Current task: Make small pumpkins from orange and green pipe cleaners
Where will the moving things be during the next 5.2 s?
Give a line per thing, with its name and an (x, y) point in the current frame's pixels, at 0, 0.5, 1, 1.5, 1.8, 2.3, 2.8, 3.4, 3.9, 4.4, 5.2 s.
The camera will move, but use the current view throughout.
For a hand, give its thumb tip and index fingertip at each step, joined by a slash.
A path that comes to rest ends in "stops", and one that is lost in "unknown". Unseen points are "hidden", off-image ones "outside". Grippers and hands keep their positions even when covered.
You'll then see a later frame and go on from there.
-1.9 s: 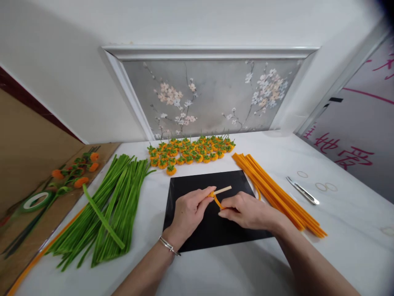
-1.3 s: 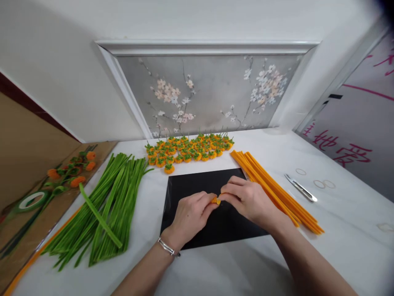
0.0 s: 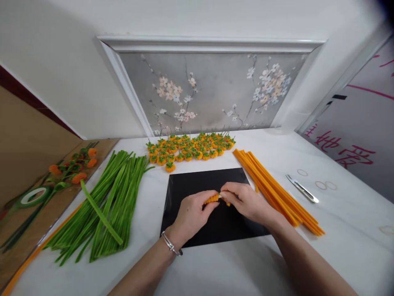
thin wooden stick: (217, 197) (217, 198) (214, 199) (205, 186) (213, 194) (217, 202) (223, 208) (209, 190) (214, 200) (220, 202) (212, 190)
left hand: (216, 202)/(219, 196) (215, 200)/(217, 202) (214, 201)/(215, 208) (204, 191)/(208, 191) (207, 198)/(214, 195) (217, 205)/(215, 205) (220, 209)/(219, 202) (208, 194)/(212, 190) (212, 199)/(214, 196) (215, 202)/(216, 204) (208, 194)/(212, 186)
right hand: (223, 192)/(222, 199) (222, 193)/(225, 204) (222, 194)/(221, 200) (219, 202)/(218, 204) (217, 200)/(216, 202) (216, 195)/(217, 198) (221, 191)/(222, 194) (221, 205)/(222, 213) (220, 200)/(215, 204) (221, 188)/(223, 191) (219, 200)/(221, 206)

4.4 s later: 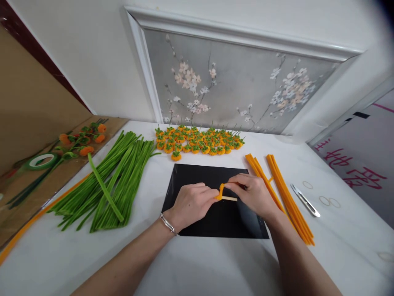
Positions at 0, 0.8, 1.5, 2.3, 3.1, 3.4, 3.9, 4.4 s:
thin wooden stick: (222, 197) (215, 184) (225, 204) (221, 191) (218, 190) (218, 191) (217, 193) (215, 193)
orange pipe cleaner: (221, 192) (217, 190) (223, 200) (221, 192) (218, 191) stops
left hand: (217, 196)/(217, 198) (211, 187)/(216, 181) (222, 204)/(218, 206) (218, 193)/(225, 189) (215, 193)/(221, 192) (214, 192)/(217, 193) (216, 194)/(215, 197) (213, 194)/(215, 195)
right hand: (226, 183)/(227, 187) (222, 195)/(222, 202) (222, 190)/(226, 197) (225, 195)/(227, 207) (225, 190)/(224, 194) (221, 193)/(219, 195) (221, 194)/(219, 199) (220, 193)/(220, 193)

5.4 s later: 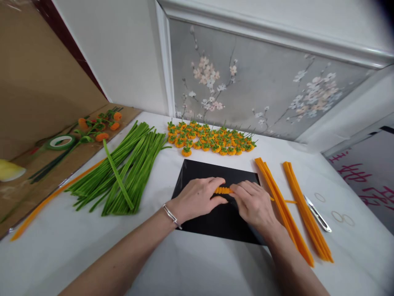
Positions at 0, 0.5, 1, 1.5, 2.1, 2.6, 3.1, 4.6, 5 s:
thin wooden stick: (220, 191) (218, 193) (225, 189) (225, 186) (217, 170) (195, 147) (224, 180) (232, 191) (226, 186)
orange pipe cleaner: (224, 191) (220, 194) (224, 190) (222, 186) (230, 180) (226, 152) (235, 195) (232, 193) (229, 194)
bundle of orange pipe cleaners: (292, 208) (292, 208) (292, 208) (292, 208) (287, 202) (295, 199) (304, 206) stops
left hand: (225, 197)/(224, 189) (223, 198)/(215, 198) (223, 193)/(223, 191) (223, 189)/(228, 184) (215, 173)/(218, 173) (195, 153)/(198, 162) (221, 182)/(225, 182) (229, 192)/(236, 190) (224, 188)/(229, 185)
right hand: (232, 191)/(229, 192) (227, 192)/(222, 192) (232, 194)/(232, 181) (232, 191)/(230, 183) (237, 190)/(237, 179) (264, 183)/(259, 179) (239, 198)/(231, 184) (237, 194)/(237, 204) (236, 201)/(237, 209)

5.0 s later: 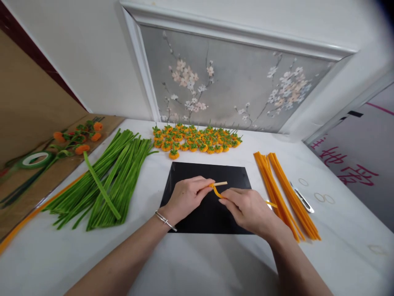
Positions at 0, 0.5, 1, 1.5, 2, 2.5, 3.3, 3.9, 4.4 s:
thin wooden stick: (214, 185) (222, 198) (214, 186) (217, 194) (220, 198) (215, 188) (220, 197) (208, 189) (211, 194)
left hand: (212, 187)/(217, 183) (220, 198)/(222, 198) (213, 189)/(217, 179) (216, 195)/(220, 190) (223, 203)/(223, 197) (215, 191)/(218, 189) (222, 200)/(220, 198) (215, 191)/(215, 187) (219, 197)/(216, 194)
right hand: (223, 199)/(225, 206) (227, 184)/(226, 187) (222, 200)/(226, 209) (225, 193)/(222, 196) (227, 187)/(225, 189) (223, 201)/(226, 210) (228, 188)/(226, 191) (225, 202)/(230, 213) (228, 189)/(225, 189)

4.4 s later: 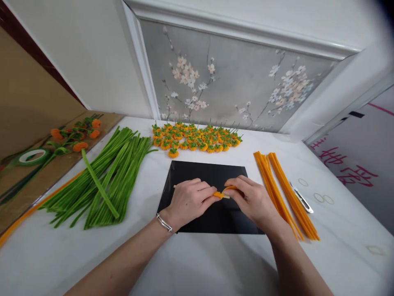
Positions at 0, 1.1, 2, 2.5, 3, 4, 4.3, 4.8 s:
orange pipe cleaner: (220, 194) (213, 191) (212, 191) (212, 192) (214, 192) (214, 192) (217, 194) (215, 191)
left hand: (219, 196)/(216, 194) (216, 194)/(216, 185) (210, 191)/(210, 192) (211, 191)/(209, 193) (212, 191)/(208, 195) (213, 195)/(214, 196) (215, 198)/(215, 202) (209, 188)/(216, 180)
right hand: (228, 189)/(225, 189) (220, 191)/(216, 193) (218, 193)/(213, 190) (217, 191)/(214, 191) (217, 191)/(213, 192) (225, 190)/(217, 182) (231, 187)/(222, 186) (223, 201)/(224, 208)

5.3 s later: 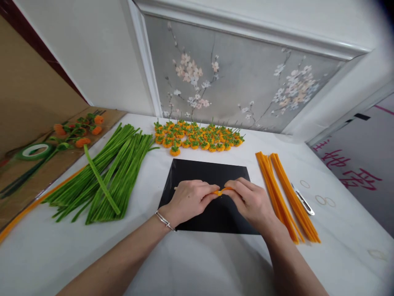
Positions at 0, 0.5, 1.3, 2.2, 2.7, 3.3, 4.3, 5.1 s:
thin wooden stick: (213, 192) (213, 194) (204, 190) (203, 187) (202, 190) (203, 190) (203, 192) (197, 190)
right hand: (227, 189)/(224, 189) (229, 188)/(222, 191) (225, 193)/(223, 195) (224, 199)/(223, 205) (228, 189)/(224, 191) (225, 191)/(221, 195) (229, 184)/(227, 190) (225, 190)/(221, 193)

